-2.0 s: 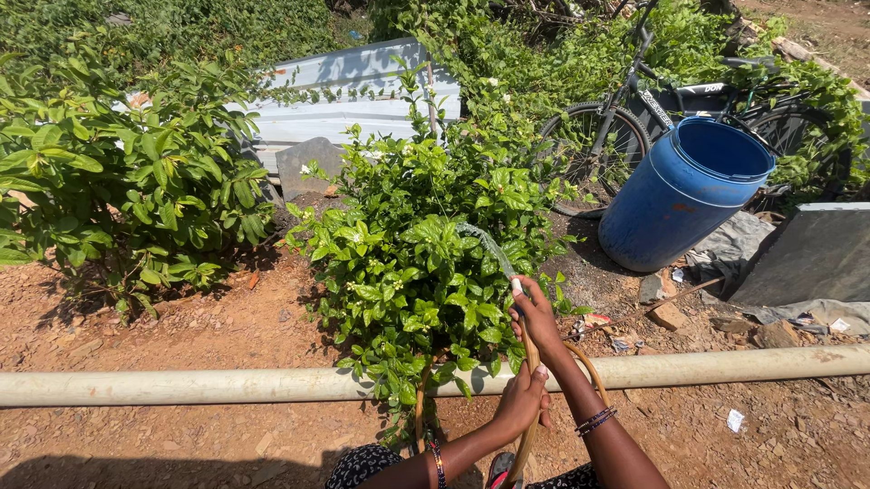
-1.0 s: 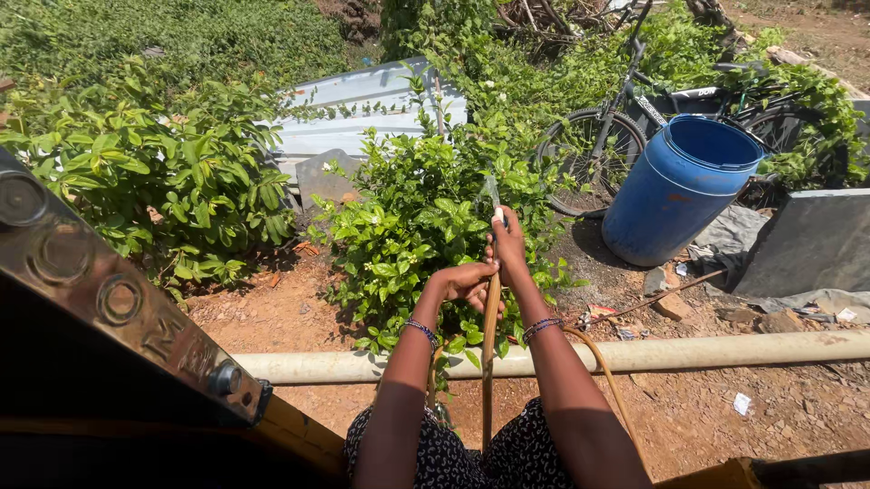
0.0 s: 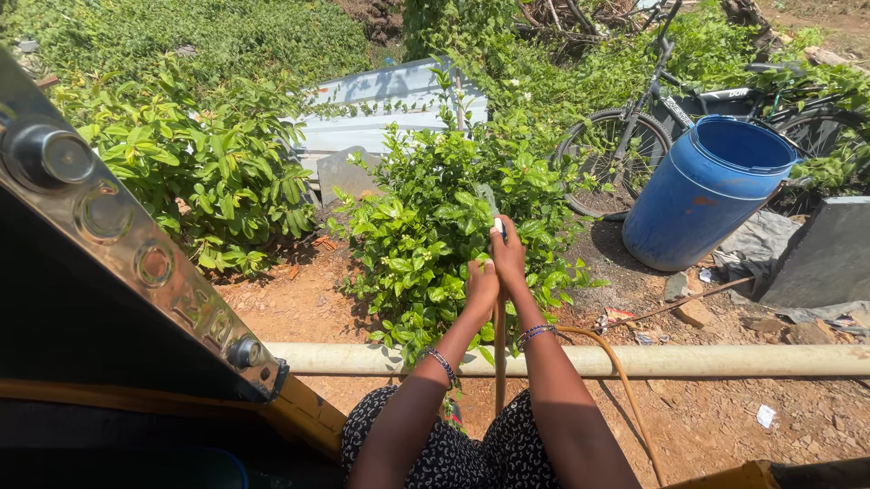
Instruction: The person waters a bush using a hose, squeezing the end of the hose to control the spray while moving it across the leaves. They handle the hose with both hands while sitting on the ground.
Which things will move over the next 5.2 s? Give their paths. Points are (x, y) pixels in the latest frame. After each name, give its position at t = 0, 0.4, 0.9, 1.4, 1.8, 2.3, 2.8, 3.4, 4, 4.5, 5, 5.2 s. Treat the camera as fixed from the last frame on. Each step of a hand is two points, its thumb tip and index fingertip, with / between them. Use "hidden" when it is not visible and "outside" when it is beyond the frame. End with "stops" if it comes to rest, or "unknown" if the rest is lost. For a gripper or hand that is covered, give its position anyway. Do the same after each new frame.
orange garden hose: (500, 326) (506, 320) (511, 324) (497, 334) (497, 327) (514, 376) (513, 349) (510, 352) (520, 338) (523, 341) (514, 343) (514, 345)
left hand: (491, 264)/(482, 264) (554, 310)/(530, 281) (613, 403)/(605, 405) (535, 288)/(523, 293) (587, 380)/(568, 383) (564, 331)/(548, 333) (487, 277)/(474, 251) (485, 295)/(475, 260) (519, 303)/(504, 249) (523, 305)/(494, 270) (517, 298)/(483, 270) (514, 299)/(483, 269)

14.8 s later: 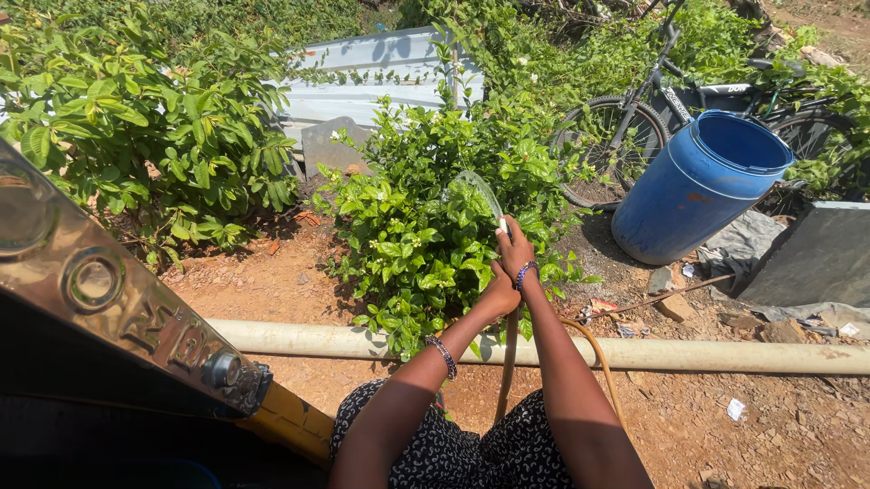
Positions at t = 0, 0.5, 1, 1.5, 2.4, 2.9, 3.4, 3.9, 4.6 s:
left hand: (518, 293)/(488, 262) (521, 292)/(488, 261) (519, 295)/(486, 260) (520, 295)/(487, 261) (521, 297)/(486, 261) (519, 297)/(486, 262) (518, 295)/(486, 260) (518, 298)/(487, 261) (530, 301)/(509, 257)
right hand: (499, 232)/(503, 217) (500, 232)/(502, 217) (500, 232)/(503, 217) (499, 234)/(503, 218) (500, 234)/(504, 218) (501, 234)/(504, 218) (499, 234)/(503, 219) (500, 235)/(505, 220) (524, 233)/(528, 220)

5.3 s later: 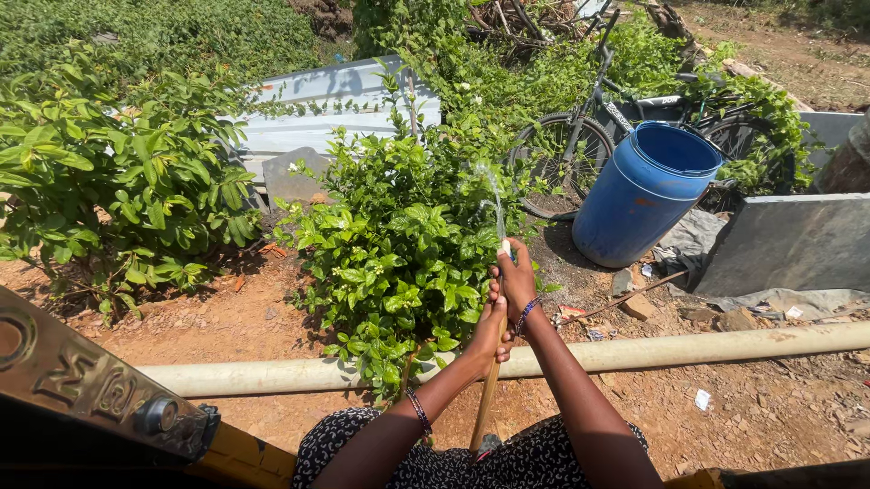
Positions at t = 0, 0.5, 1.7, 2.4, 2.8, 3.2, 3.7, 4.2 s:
left hand: (502, 299)/(508, 294) (497, 300)/(496, 298) (493, 303)/(491, 304) (484, 304)/(482, 303) (482, 304)/(479, 301) (480, 309)/(483, 311) (478, 312)/(484, 314) (485, 305)/(479, 304)
right hand: (499, 253)/(503, 244) (490, 256)/(492, 248) (481, 260)/(481, 249) (469, 257)/(468, 246) (461, 262)/(459, 251) (454, 269)/(448, 258) (449, 272)/(444, 262) (472, 259)/(472, 248)

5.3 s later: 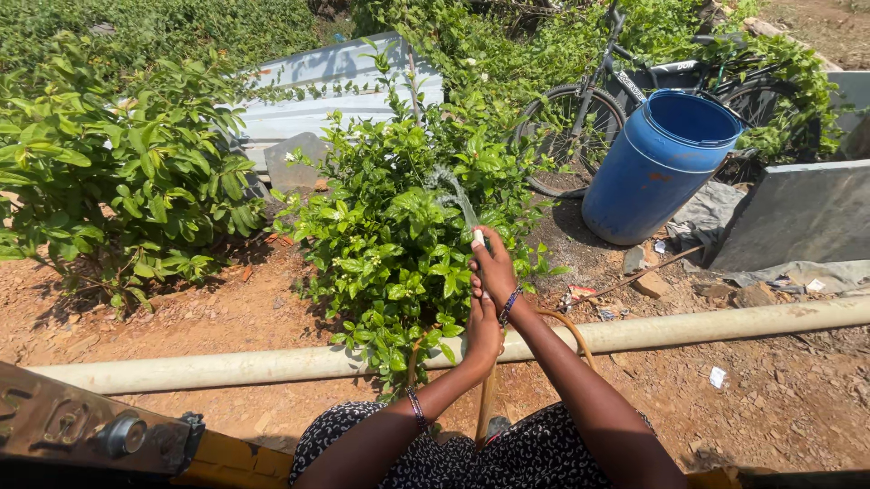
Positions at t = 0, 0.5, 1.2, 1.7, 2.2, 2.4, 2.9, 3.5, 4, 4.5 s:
orange garden hose: (489, 380) (490, 386) (504, 385) (493, 383) (488, 388) (488, 389) (486, 391) (486, 378) (491, 364) (493, 353)
left hand: (486, 295)/(479, 288) (485, 304)/(491, 301) (487, 308)/(498, 316) (477, 308)/(480, 303) (481, 303)/(480, 298) (480, 303)/(477, 300) (481, 302)/(471, 292) (480, 295)/(487, 299) (480, 290)/(487, 290) (418, 228)/(423, 159)
right hand: (475, 245)/(475, 232) (481, 252)/(484, 236) (489, 255)/(491, 241) (465, 256)/(469, 240) (467, 251)/(466, 235) (466, 251)/(466, 235) (465, 252)/(463, 238) (469, 248)/(469, 233) (471, 243)/(470, 227) (476, 254)/(475, 239)

